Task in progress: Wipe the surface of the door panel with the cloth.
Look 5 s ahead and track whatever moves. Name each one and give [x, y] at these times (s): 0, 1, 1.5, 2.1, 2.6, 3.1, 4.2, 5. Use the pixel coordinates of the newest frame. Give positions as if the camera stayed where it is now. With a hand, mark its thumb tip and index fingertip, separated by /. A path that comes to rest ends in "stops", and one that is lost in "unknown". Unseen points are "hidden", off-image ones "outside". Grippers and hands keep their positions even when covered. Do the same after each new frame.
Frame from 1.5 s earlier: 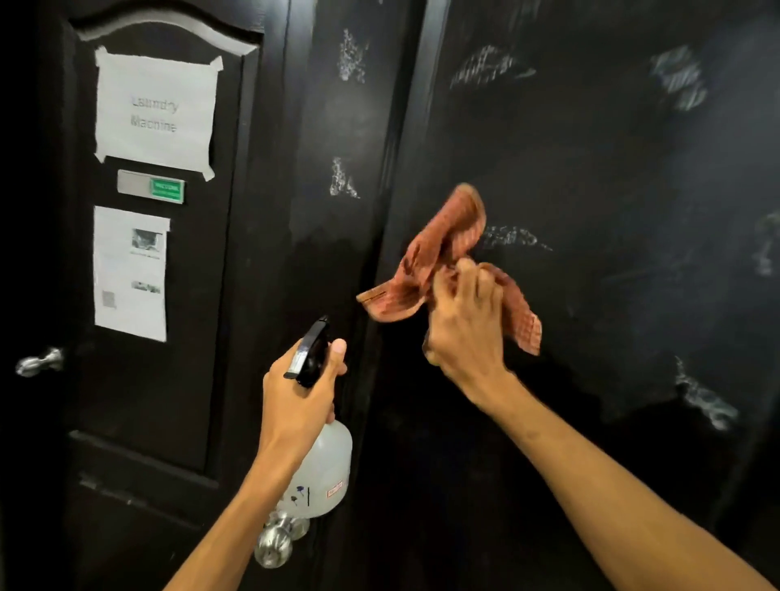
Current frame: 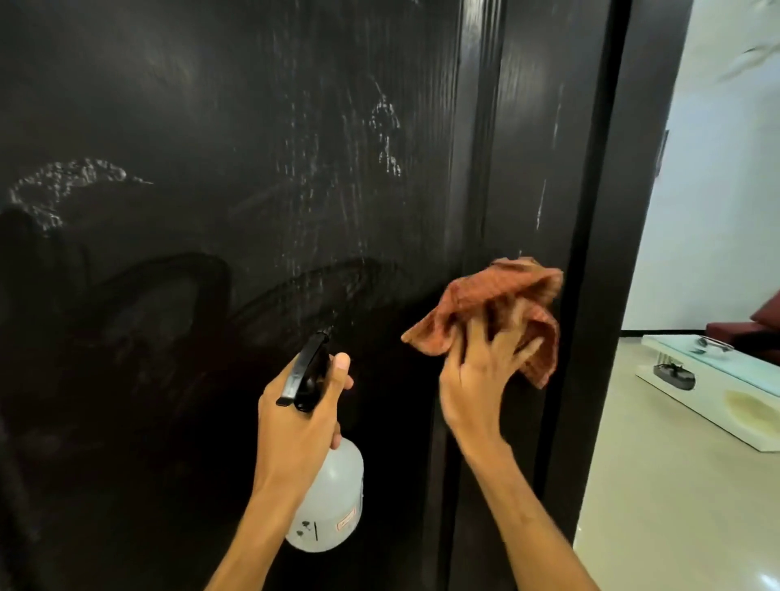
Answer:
orange checked cloth: [494, 307] [506, 302] [424, 311] [284, 257] [132, 186] [29, 143] outside outside
white spray bottle with black trigger: [324, 463] [387, 438] [320, 439] [84, 456] outside outside outside outside
left hand: [343, 358]/[347, 371] [406, 335]/[409, 357] [339, 328]/[344, 341] [114, 329]/[135, 342] outside outside outside outside
right hand: [457, 328]/[464, 292] [473, 325]/[491, 277] [392, 347]/[389, 300] [251, 306]/[241, 269] [102, 235]/[85, 196] [26, 206]/outside outside outside

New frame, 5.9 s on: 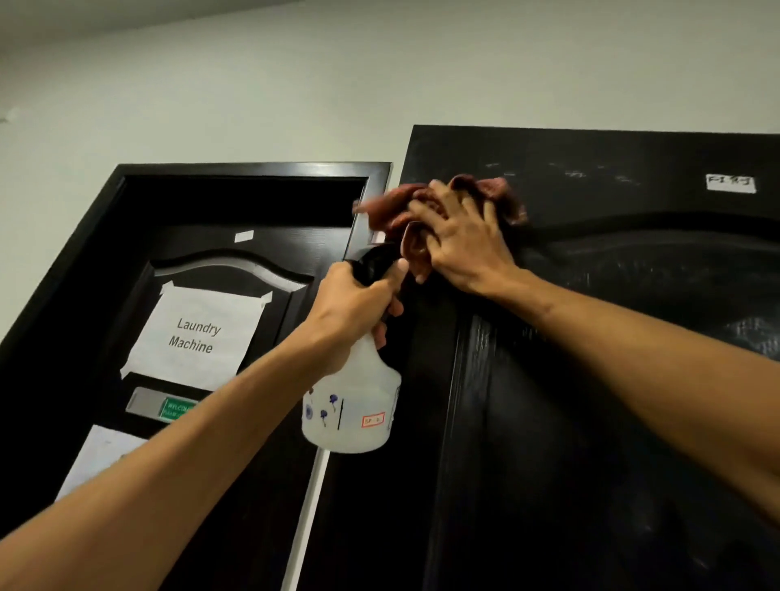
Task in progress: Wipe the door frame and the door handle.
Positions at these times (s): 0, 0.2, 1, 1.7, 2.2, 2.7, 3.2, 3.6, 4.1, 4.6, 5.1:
orange checked cloth: [436, 213] [426, 217] [537, 137] [661, 147] [705, 197] outside outside outside outside outside outside
white spray bottle with black trigger: [353, 368] [372, 322] [406, 253] [497, 259] [611, 267] outside outside outside outside [717, 215] outside
left hand: [403, 260]/[401, 280] [417, 218]/[414, 238] [460, 168]/[450, 198] [566, 171]/[549, 200] [706, 173]/[683, 202] outside outside outside outside outside outside
right hand: [425, 233]/[413, 203] [416, 236]/[400, 206] [505, 153]/[508, 127] [622, 164]/[620, 142] [693, 218]/[664, 184] outside outside outside outside outside/[758, 138] outside

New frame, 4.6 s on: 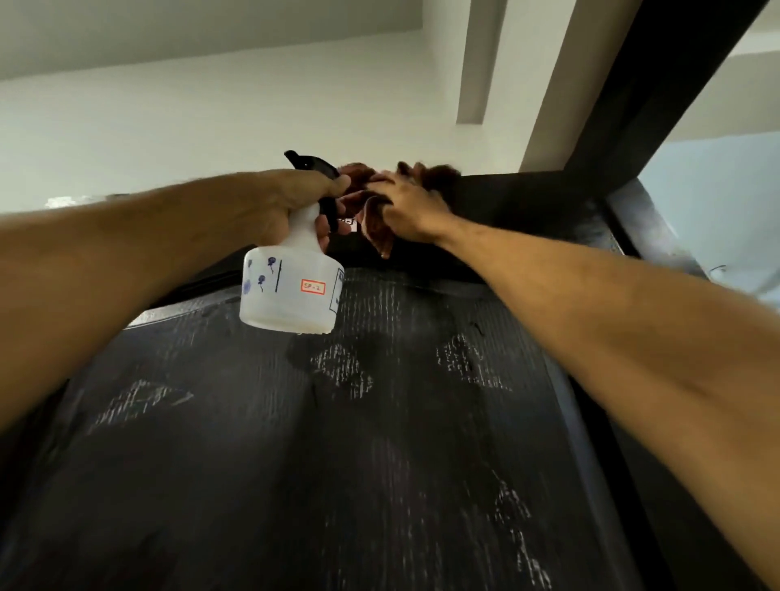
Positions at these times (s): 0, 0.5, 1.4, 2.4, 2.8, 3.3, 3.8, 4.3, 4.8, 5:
orange checked cloth: [390, 197] [560, 183] [526, 274] [227, 278] [94, 287] [68, 226] [42, 266] [213, 301] [472, 314] [479, 331]
white spray bottle with black trigger: [295, 261] [408, 280] [333, 370] outside outside outside outside outside [211, 435] [279, 435]
left hand: [352, 185]/[343, 214] [456, 201]/[446, 229] [393, 274]/[386, 303] [18, 305]/[10, 340] outside outside outside [9, 282]/[2, 321] [275, 321]/[275, 354] [339, 324]/[336, 361]
right hand: [388, 210]/[366, 189] [527, 199]/[527, 191] [517, 290]/[510, 261] [185, 304]/[200, 277] [52, 320]/[68, 287] [46, 250]/[58, 216] [10, 293]/[5, 253] [180, 307]/[199, 297] [452, 311]/[469, 309] [459, 334]/[467, 320]

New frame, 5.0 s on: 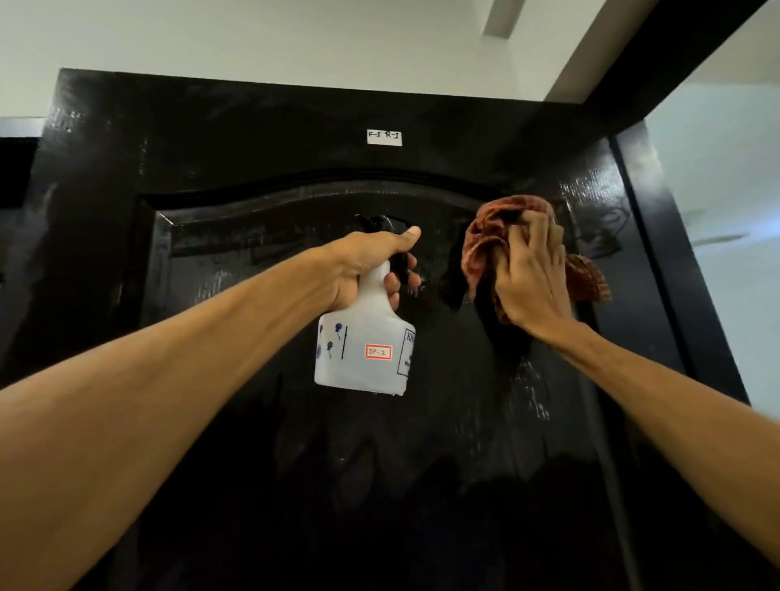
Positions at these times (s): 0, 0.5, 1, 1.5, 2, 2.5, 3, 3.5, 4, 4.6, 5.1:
orange checked cloth: [518, 250] [477, 251] [373, 251] [215, 278] [387, 271] [523, 279] [512, 306] [379, 310] [241, 347] [505, 370] [552, 473]
white spray bottle with black trigger: [367, 324] [325, 338] [150, 371] outside [107, 426] [395, 399] [390, 423] [167, 490] outside [276, 581] outside
left hand: [419, 236]/[413, 267] [378, 249]/[373, 277] [224, 261]/[218, 292] [89, 281]/[93, 324] [197, 291]/[196, 327] [452, 290]/[445, 320] [444, 312]/[436, 342] [256, 341]/[251, 377] [52, 376]/[60, 419] [355, 409]/[352, 445] [496, 441]/[488, 477]
right hand: [502, 252]/[507, 241] [446, 276]/[442, 249] [337, 267]/[331, 236] [207, 299]/[190, 264] [350, 284]/[357, 253] [499, 291]/[490, 255] [475, 333]/[463, 298] [364, 336]/[351, 293] [199, 398]/[180, 348] [474, 383]/[478, 342] [520, 505]/[509, 464]

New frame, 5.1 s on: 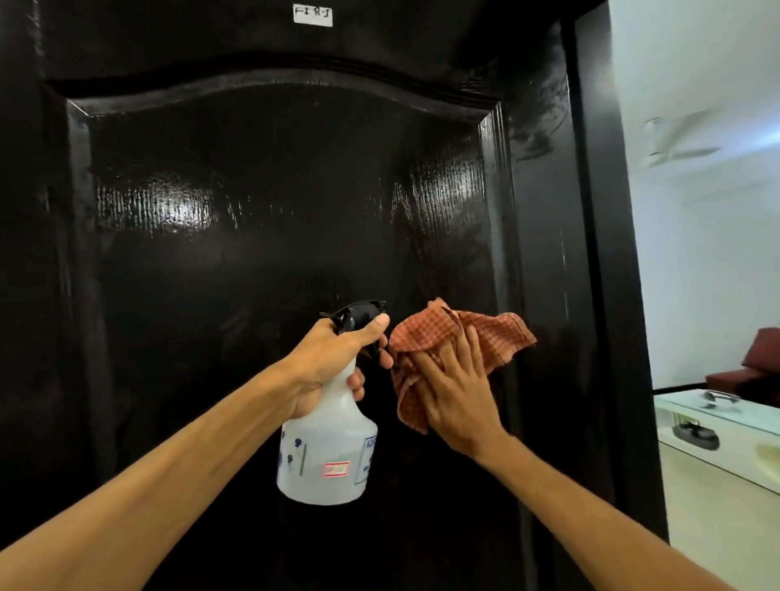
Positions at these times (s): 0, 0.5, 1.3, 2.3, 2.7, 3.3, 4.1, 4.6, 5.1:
orange checked cloth: [448, 347] [393, 311] [277, 343] [556, 281] [566, 268] [561, 162] [559, 106] [534, 266] [530, 310]
white spray bottle with black trigger: [330, 426] [201, 484] [6, 563] [505, 378] [503, 332] [494, 245] [484, 188] [477, 399] [478, 455]
left hand: [389, 318]/[385, 347] [265, 355]/[266, 385] [93, 392]/[112, 423] [539, 279]/[536, 304] [540, 241]/[535, 266] [530, 153]/[525, 181] [528, 94]/[518, 124] [503, 298]/[498, 322] [498, 352]/[495, 371]
right hand: [421, 372]/[415, 343] [367, 328]/[366, 287] [246, 377]/[235, 326] [535, 301]/[525, 271] [547, 282]/[541, 245] [526, 188]/[520, 155] [535, 120]/[536, 84] [515, 284]/[503, 247] [508, 329]/[504, 290]

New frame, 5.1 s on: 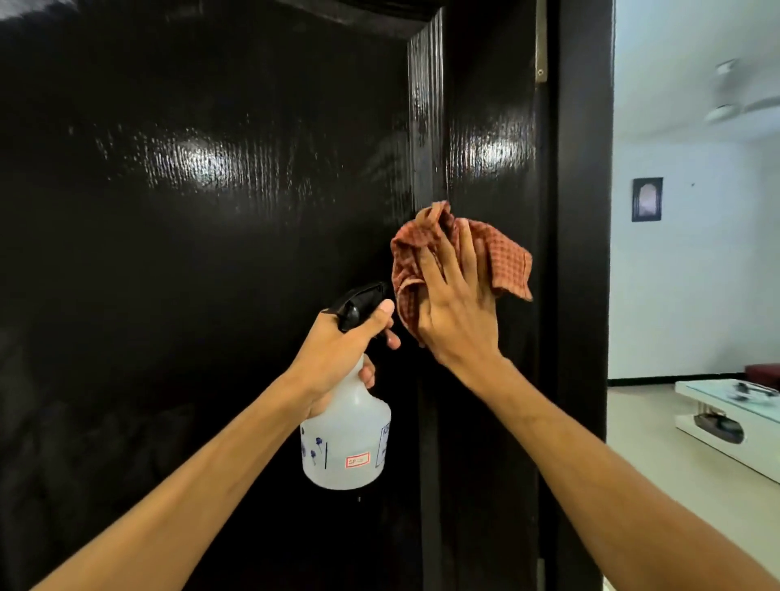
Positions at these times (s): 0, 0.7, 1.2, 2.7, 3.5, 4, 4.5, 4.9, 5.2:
orange checked cloth: [453, 258] [450, 150] [467, 30] [414, 366] [170, 430] [61, 479] outside outside outside
white spray bottle with black trigger: [347, 412] [337, 241] [345, 133] [245, 562] outside outside outside outside outside
left hand: [390, 303]/[392, 324] [387, 124]/[383, 160] [406, 0]/[398, 48] [290, 441]/[294, 442] outside/[7, 525] outside outside outside outside
right hand: [423, 279]/[428, 233] [408, 165]/[420, 124] [396, 58]/[427, 14] [377, 390]/[372, 344] [119, 471]/[111, 418] [15, 531]/[13, 484] outside outside outside

